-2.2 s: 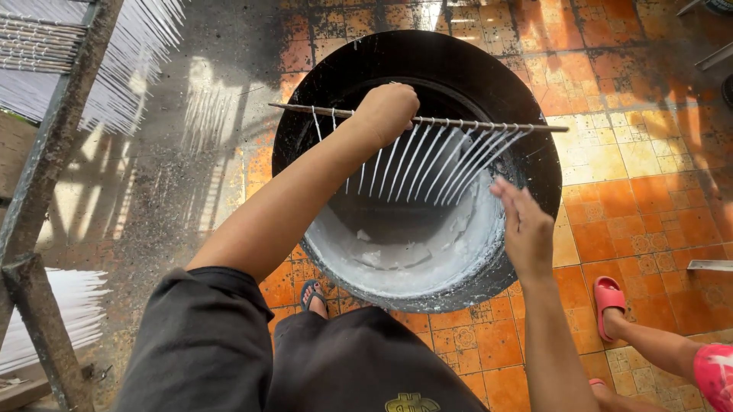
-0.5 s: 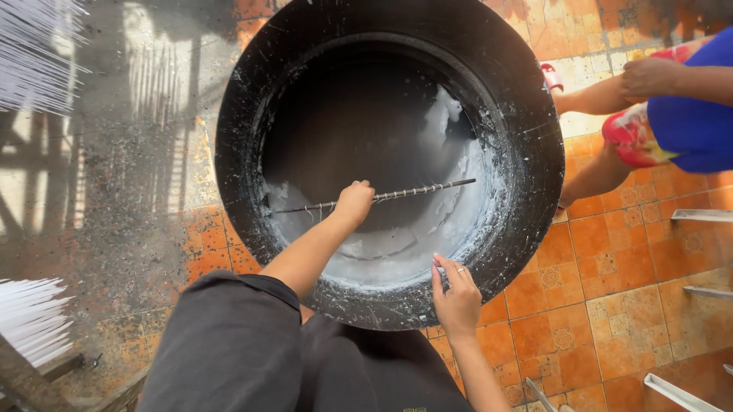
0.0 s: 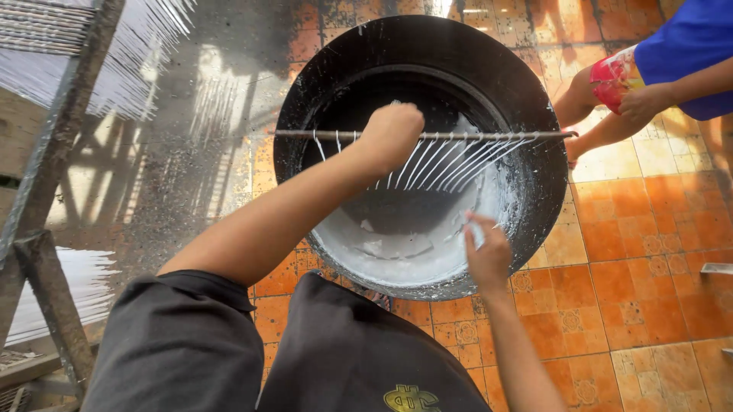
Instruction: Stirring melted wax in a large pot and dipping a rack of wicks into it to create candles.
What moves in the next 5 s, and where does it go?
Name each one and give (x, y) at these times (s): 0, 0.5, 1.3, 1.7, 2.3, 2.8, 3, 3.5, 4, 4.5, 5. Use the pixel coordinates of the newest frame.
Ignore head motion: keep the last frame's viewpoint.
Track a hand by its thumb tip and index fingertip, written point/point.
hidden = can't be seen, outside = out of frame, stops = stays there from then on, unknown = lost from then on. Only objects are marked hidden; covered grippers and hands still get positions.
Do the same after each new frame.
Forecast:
wooden rod with hanging white wicks: (421, 135) (446, 118) (447, 147) (458, 149) (470, 147) (465, 150) (466, 149) (455, 157) (458, 173) (430, 159) (419, 123)
left hand: (408, 131)/(406, 137) (408, 105)/(419, 118) (401, 148)/(402, 119) (323, 190)/(315, 190) (342, 192)/(332, 211) (337, 174)/(333, 202) (332, 179)/(330, 204) (359, 218)/(333, 230) (438, 157)/(438, 164) (413, 157)/(417, 157) (406, 119)/(409, 126)
right hand: (468, 230)/(468, 220) (486, 129)/(494, 110) (487, 164)/(485, 148) (493, 161)/(490, 153) (502, 171)/(501, 158) (496, 176)/(494, 161) (496, 176)/(494, 162) (491, 172)/(488, 160) (480, 180)/(476, 169) (494, 184)/(502, 161) (490, 226)/(496, 227)

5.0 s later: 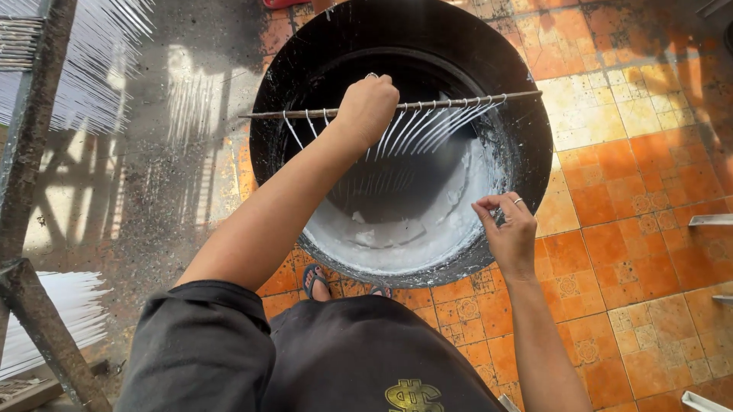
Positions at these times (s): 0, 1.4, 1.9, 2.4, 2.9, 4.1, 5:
wooden rod with hanging white wicks: (392, 106) (390, 140) (409, 53) (414, 2) (420, 18) (408, 92) (409, 130)
left hand: (378, 103)/(382, 111) (387, 135)/(388, 140) (394, 37)/(392, 58) outside/(401, 5) outside/(402, 5) (383, 90)/(401, 99) (395, 124)/(401, 133)
right hand: (473, 206)/(480, 207) (412, 260)/(407, 244) (413, 265)/(407, 252) (433, 208)/(448, 175) (435, 231)/(446, 246) (423, 240)/(437, 202) (460, 265)/(457, 269)

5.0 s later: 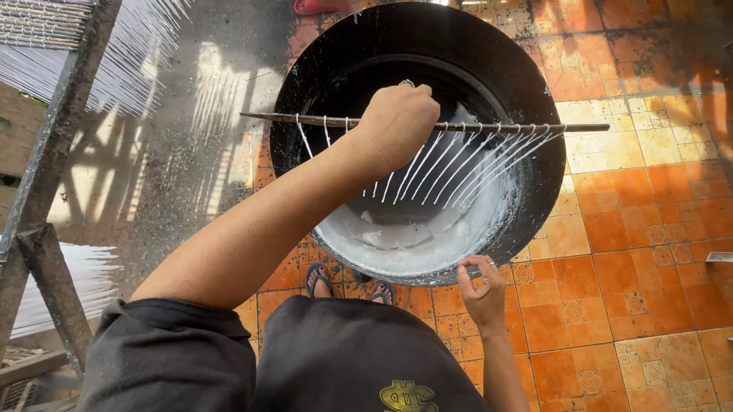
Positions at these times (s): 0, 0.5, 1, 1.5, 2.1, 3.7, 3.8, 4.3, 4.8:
wooden rod with hanging white wicks: (424, 125) (404, 70) (393, 104) (393, 176) (399, 117) outside outside outside outside
left hand: (410, 118)/(415, 127) (380, 82)/(395, 88) (381, 124)/(386, 124) (384, 192)/(389, 191) (388, 132)/(395, 133) outside unknown
right hand: (463, 267)/(460, 271) (434, 257)/(431, 248) (430, 236)/(428, 228) (429, 227)/(431, 222) (434, 237)/(433, 232) (326, 295)/(314, 281) (260, 299)/(250, 288) (122, 278)/(120, 266) (82, 176)/(84, 173)

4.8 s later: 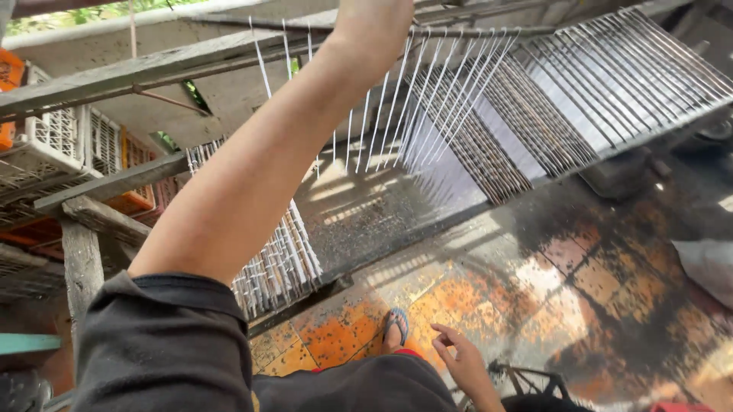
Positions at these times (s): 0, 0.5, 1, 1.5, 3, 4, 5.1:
wooden rod with hanging white wicks: (372, 32) (353, 109) (379, 171) (388, 190) (407, 173) (432, 158) (432, 158)
left hand: (372, 34)/(387, 41) (367, 82)/(374, 83) (388, 144)/(384, 147) (400, 157)/(398, 160) (417, 144)/(411, 149) (330, 339)/(322, 353) outside
right hand: (436, 340)/(431, 325) (468, 251)/(462, 241) (451, 249)/(443, 242) (449, 244)/(441, 235) (470, 219)/(469, 213) (317, 327)/(308, 344) outside

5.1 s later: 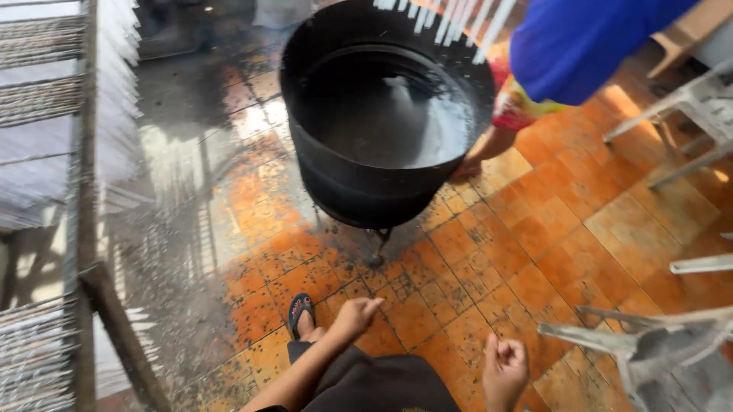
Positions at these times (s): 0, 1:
left hand: (382, 296)/(371, 316) (520, 127)/(522, 126)
right hand: (489, 338)/(493, 355) (589, 289)/(597, 285)

